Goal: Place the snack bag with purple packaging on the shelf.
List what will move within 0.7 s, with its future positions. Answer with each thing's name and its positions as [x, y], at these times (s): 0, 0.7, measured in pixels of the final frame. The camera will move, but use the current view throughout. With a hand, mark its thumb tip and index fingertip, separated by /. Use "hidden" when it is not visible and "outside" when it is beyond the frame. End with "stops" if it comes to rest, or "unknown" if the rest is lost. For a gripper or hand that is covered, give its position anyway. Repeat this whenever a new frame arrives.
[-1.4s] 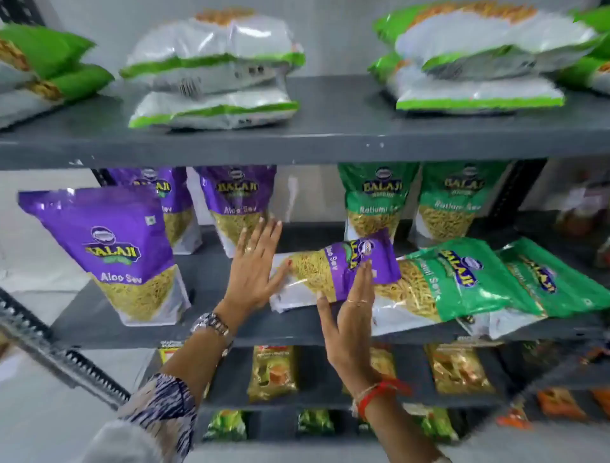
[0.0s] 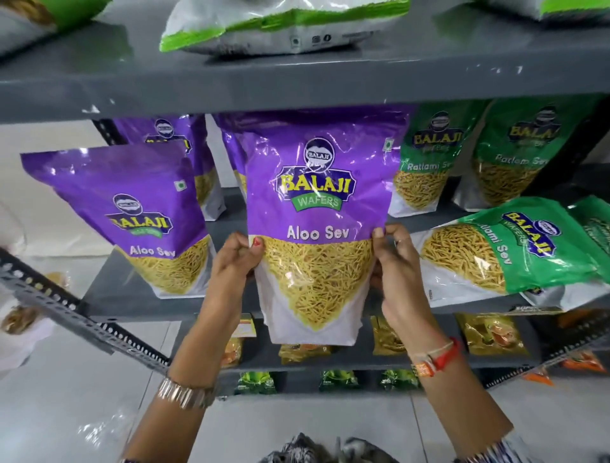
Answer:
purple Balaji Aloo Sev bag: [316, 221] [276, 218]
left hand: [261, 245]/[253, 255] [239, 237]/[241, 229]
right hand: [375, 229]/[370, 235] [317, 222]/[313, 220]

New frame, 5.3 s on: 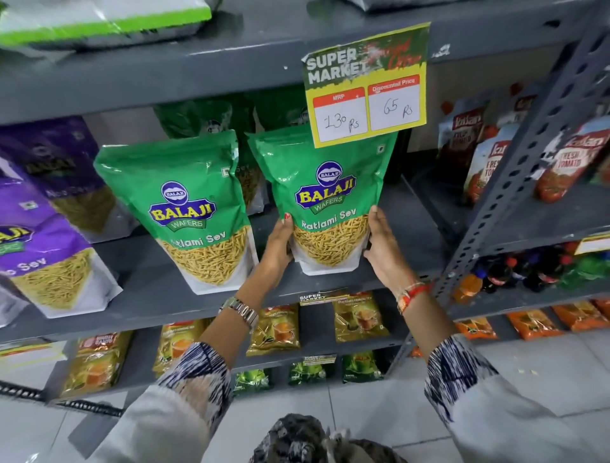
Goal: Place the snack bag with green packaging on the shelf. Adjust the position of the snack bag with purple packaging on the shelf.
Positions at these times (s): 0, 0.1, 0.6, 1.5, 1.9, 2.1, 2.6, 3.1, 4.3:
purple Balaji Aloo Sev bag: [40, 250] [40, 250] [40, 250] [40, 250] [40, 250] [40, 250] [40, 250] [40, 239] [16, 244]
green Balaji Ratlami Sev bag: [189, 214] [189, 214] [189, 214] [209, 211] [216, 209] [222, 215] stops
green Balaji Ratlami Sev bag: [326, 199] [328, 200] [342, 205] [342, 205] [342, 205] [342, 205] [342, 205] [342, 205] hidden
left hand: [292, 217]/[301, 214] [294, 220]/[303, 218] [290, 241]/[288, 229] [191, 245]/[187, 238] [191, 251]/[179, 242] [159, 267]/[157, 257] [2, 284]/[0, 276] outside/[10, 267] outside
right hand: [371, 209]/[357, 201] [371, 209]/[359, 203] [385, 231]/[385, 226] [241, 252]/[252, 233] [247, 263]/[272, 246] [220, 288]/[233, 270] [70, 287]/[83, 261] [74, 267]/[104, 249] outside

